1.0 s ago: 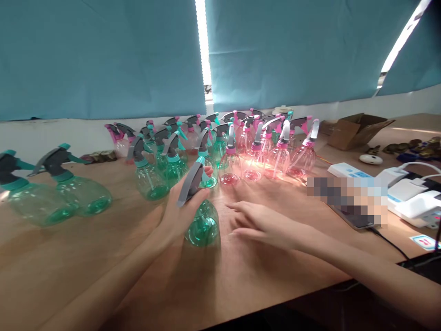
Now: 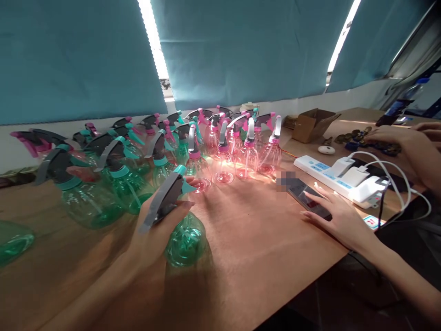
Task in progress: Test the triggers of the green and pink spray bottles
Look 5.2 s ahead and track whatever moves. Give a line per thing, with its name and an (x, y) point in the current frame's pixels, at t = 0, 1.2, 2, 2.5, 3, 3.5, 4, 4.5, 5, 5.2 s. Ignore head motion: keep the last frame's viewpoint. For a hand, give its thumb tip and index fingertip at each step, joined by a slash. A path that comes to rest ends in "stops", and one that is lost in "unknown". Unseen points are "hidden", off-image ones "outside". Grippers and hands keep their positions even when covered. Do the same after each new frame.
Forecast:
green spray bottle with grey trigger head: (181, 225) (147, 240) (146, 238) (144, 240) (144, 239) (144, 239) (145, 238) (149, 238) (142, 239) (141, 240)
left hand: (191, 199)/(195, 185) (158, 219)/(166, 203) (158, 214)/(166, 198) (158, 214)/(163, 198) (157, 216)/(164, 199) (156, 216)/(165, 198) (157, 215)/(165, 204) (164, 219)/(166, 202) (155, 221)/(160, 210) (153, 222)/(157, 214)
right hand: (304, 215)/(303, 197) (185, 238)/(177, 228) (187, 237)/(177, 223) (189, 237)/(180, 223) (192, 233)/(184, 219) (194, 230)/(186, 217) stops

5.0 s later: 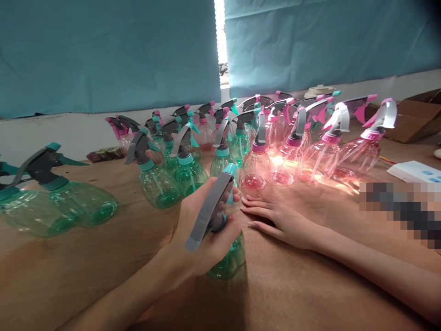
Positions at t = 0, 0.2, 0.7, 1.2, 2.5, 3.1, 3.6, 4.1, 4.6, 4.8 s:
left hand: (232, 213)/(240, 202) (231, 214)/(236, 206) (234, 213)/(239, 186) (235, 215)/(244, 183) (235, 215)/(241, 184) (233, 212)/(236, 192) (229, 214)/(233, 198) (232, 208)/(233, 189) (233, 207)/(233, 182) (239, 206)/(231, 177)

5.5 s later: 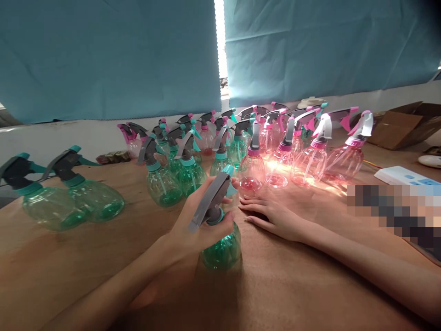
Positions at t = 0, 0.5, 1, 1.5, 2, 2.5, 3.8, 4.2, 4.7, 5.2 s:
left hand: (231, 211)/(234, 185) (232, 207)/(230, 177) (229, 206)/(228, 182) (226, 207)/(226, 192) unknown

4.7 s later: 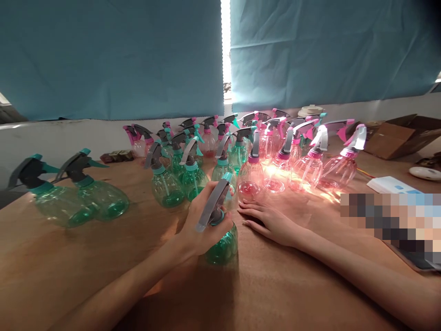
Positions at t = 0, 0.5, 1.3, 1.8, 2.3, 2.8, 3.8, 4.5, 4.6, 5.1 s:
green spray bottle with grey trigger head: (219, 225) (218, 226) (219, 232) (131, 230) (126, 199) (130, 193) (132, 186) stops
green spray bottle with grey trigger head: (165, 179) (165, 179) (165, 179) (165, 179) (161, 185) (162, 185) (152, 242) (215, 266) (219, 258) (222, 239)
left hand: (231, 213)/(231, 197) (229, 214)/(231, 193) (228, 234)/(216, 199) (132, 226)/(135, 218) (128, 195)/(128, 192) (131, 187)/(129, 187) (152, 252)/(148, 215) (224, 241)/(227, 216) (228, 234)/(232, 213) (232, 214)/(235, 198)
right hand: (245, 224)/(236, 213) (246, 225)/(236, 213) (231, 265)/(222, 219) (165, 226)/(172, 204) (146, 195)/(173, 170) (152, 190)/(169, 183) (150, 260)/(159, 235) (203, 306)/(213, 256) (216, 297)/(220, 245) (240, 270)/(229, 227)

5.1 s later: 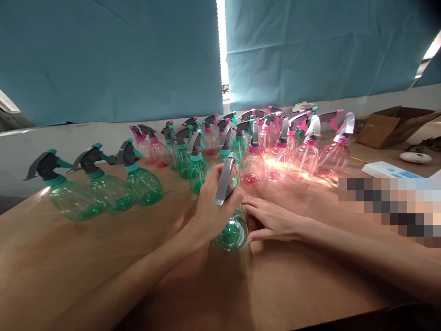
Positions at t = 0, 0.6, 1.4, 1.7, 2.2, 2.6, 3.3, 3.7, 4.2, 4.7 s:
green spray bottle with grey trigger head: (229, 212) (223, 209) (222, 207) stops
left hand: (237, 191)/(238, 176) (232, 194)/(234, 176) (229, 190)/(231, 188) (231, 192)/(233, 178) (231, 191)/(235, 173) (231, 190)/(235, 174) (232, 189)/(235, 178) (232, 189)/(234, 177) (229, 190)/(234, 180) (231, 192)/(231, 186)
right hand: (246, 247)/(234, 212) (247, 246)/(230, 212) (255, 244)/(234, 210) (253, 243)/(235, 212) (249, 236)/(235, 212) (248, 231)/(235, 212) (247, 224)/(235, 211) stops

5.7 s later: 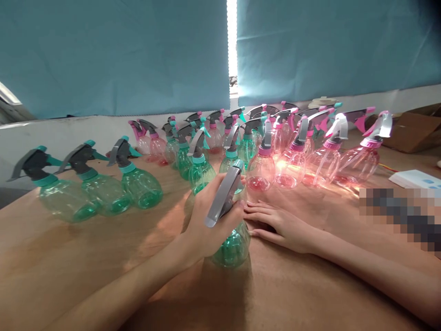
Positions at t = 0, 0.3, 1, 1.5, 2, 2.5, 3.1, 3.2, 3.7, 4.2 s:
left hand: (238, 204)/(243, 191) (239, 202)/(245, 189) (239, 203)/(244, 187) (236, 206)/(240, 198) (235, 207)/(241, 200) (236, 202)/(243, 186) (240, 201)/(246, 179) stops

